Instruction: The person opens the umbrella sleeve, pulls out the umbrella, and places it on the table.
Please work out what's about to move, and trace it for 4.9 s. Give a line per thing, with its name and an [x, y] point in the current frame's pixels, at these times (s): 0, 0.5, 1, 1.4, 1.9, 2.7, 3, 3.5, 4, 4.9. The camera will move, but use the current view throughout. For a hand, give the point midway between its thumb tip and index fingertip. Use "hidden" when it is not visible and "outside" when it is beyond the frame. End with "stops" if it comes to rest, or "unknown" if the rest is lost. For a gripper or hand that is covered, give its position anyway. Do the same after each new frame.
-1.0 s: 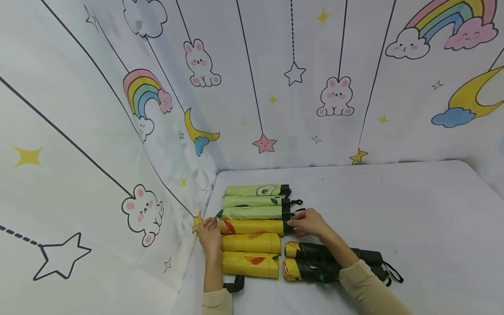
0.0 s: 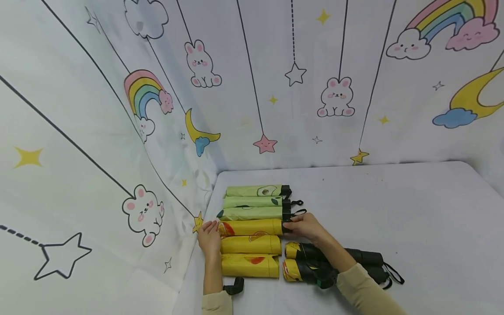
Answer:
black and yellow folded umbrella: [287, 227] [287, 225] [288, 225] [289, 226] [291, 226] [293, 226] [295, 227] [297, 227] [299, 228] [302, 228]
right hand: [288, 224] [291, 220] [294, 220] [298, 220] [304, 221] [308, 222] [310, 222] [314, 224] [319, 224] [325, 224]

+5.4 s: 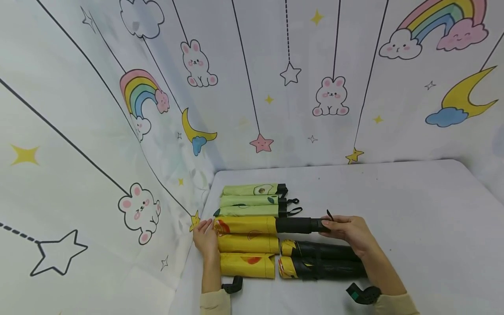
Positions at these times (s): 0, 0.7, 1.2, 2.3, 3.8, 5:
black and yellow folded umbrella: [299, 225] [304, 225] [310, 227] [318, 227] [326, 232] [317, 232]
right hand: [325, 223] [335, 224] [344, 224] [356, 228] [370, 235] [347, 224]

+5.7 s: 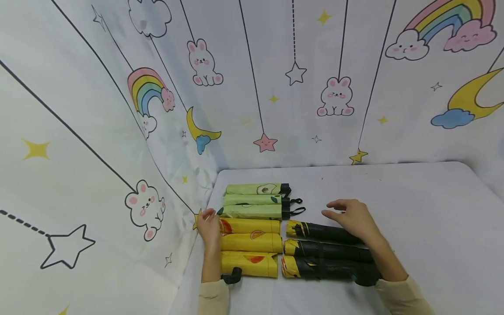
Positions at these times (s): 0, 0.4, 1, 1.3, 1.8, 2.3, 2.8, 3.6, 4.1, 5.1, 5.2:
right hand: [327, 211] [314, 208] [300, 208] [296, 210] [289, 213] [289, 215] [285, 210] [284, 203] [287, 203] [298, 203] [300, 204]

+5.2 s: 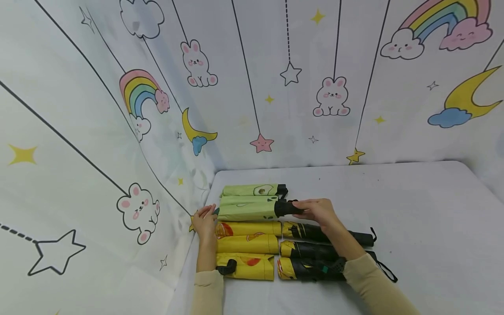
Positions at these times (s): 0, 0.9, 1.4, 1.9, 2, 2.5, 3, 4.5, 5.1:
black and red folded umbrella: [288, 207] [294, 210] [298, 210] [299, 212] [300, 211] [302, 210] [306, 211] [316, 214] [319, 217]
right hand: [296, 205] [309, 207] [316, 207] [320, 208] [321, 208] [329, 207] [336, 207] [356, 213] [357, 215]

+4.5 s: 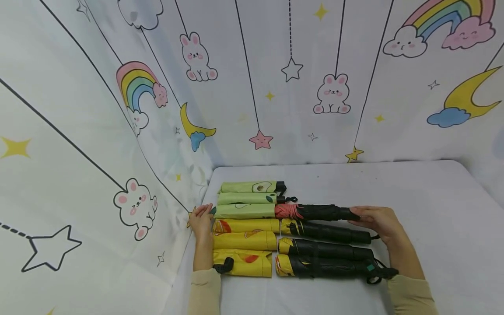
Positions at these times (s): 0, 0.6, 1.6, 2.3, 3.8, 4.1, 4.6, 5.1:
left hand: [209, 210] [210, 209] [210, 206] [207, 199] [213, 198] stops
right hand: [355, 211] [355, 213] [347, 206] [314, 199] [294, 194] [289, 197] [285, 200] [284, 201]

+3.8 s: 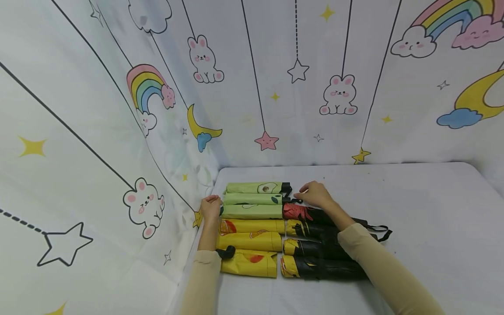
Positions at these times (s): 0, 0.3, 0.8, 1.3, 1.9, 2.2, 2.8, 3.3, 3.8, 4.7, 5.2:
black folded umbrella: [287, 199] [287, 199] [287, 199] [286, 200] [286, 200] [286, 200] [285, 196] [285, 195] [287, 194] [293, 193] [295, 192]
right hand: [299, 195] [295, 198] [290, 201] [289, 202] [289, 204] [288, 202] [285, 194] [290, 189] [294, 189] [306, 188] [310, 188]

